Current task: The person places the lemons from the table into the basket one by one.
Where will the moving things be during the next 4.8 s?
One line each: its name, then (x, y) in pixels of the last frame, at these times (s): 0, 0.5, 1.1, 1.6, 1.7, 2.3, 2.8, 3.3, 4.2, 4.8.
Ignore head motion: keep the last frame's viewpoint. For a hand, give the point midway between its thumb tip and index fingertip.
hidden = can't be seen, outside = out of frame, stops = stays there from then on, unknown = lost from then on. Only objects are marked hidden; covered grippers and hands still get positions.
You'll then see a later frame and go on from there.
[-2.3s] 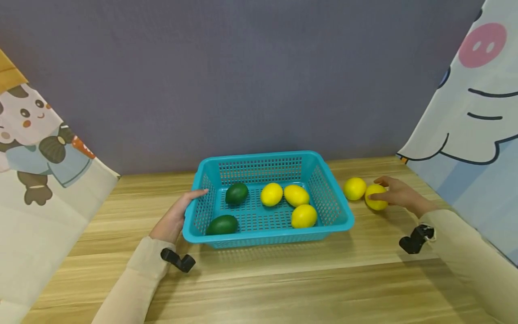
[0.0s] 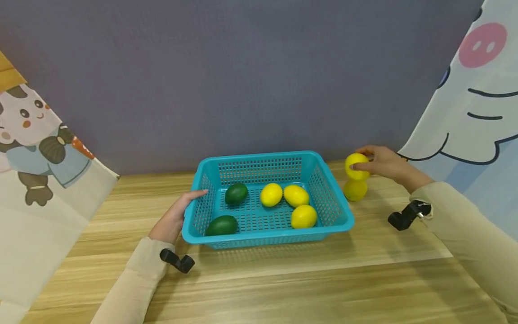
yellow lemon: (358, 167) (345, 163) (325, 171) (306, 184) (302, 187) (282, 202) (271, 210) (272, 215) (274, 221) (275, 221)
right hand: (357, 160) (344, 156) (323, 164) (303, 178) (299, 182) (278, 197) (266, 205) (266, 211) (268, 222) (268, 222)

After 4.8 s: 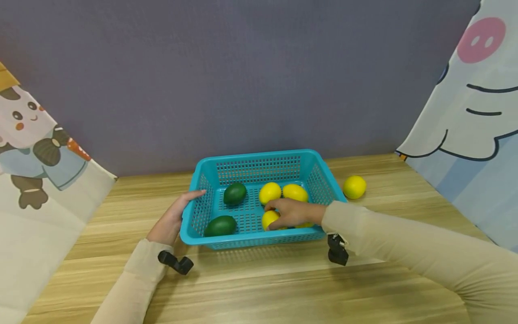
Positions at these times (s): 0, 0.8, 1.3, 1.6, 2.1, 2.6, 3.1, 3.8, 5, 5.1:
right hand: (267, 222) (273, 215) (280, 208) (290, 198) (309, 185) (331, 177) (351, 173) (356, 175) (353, 183) (353, 183)

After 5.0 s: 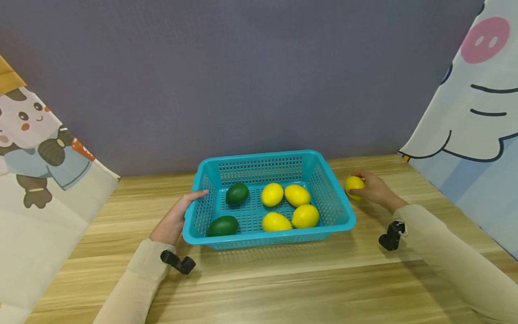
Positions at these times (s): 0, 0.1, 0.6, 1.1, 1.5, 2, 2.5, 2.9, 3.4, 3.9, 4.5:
yellow lemon: (355, 187) (354, 187) (355, 187) (356, 181) (357, 173) (358, 155) (343, 150) (329, 147) (312, 148) (288, 159) (269, 174)
right hand: (355, 184) (355, 183) (355, 183) (355, 177) (356, 168) (357, 149) (341, 145) (327, 142) (309, 143) (284, 156) (265, 174)

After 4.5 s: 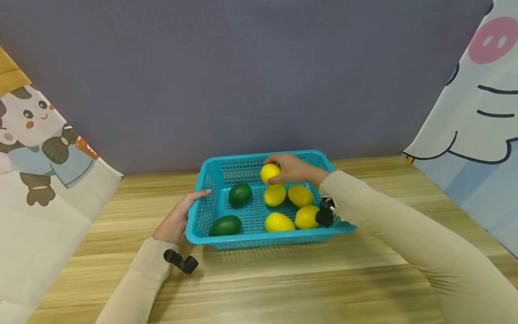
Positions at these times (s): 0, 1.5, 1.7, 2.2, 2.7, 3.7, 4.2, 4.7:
yellow lemon: (272, 175) (256, 206) (257, 208) (261, 211) stops
right hand: (268, 174) (250, 210) (251, 212) (255, 214) (255, 210) (275, 195) (292, 182) unknown

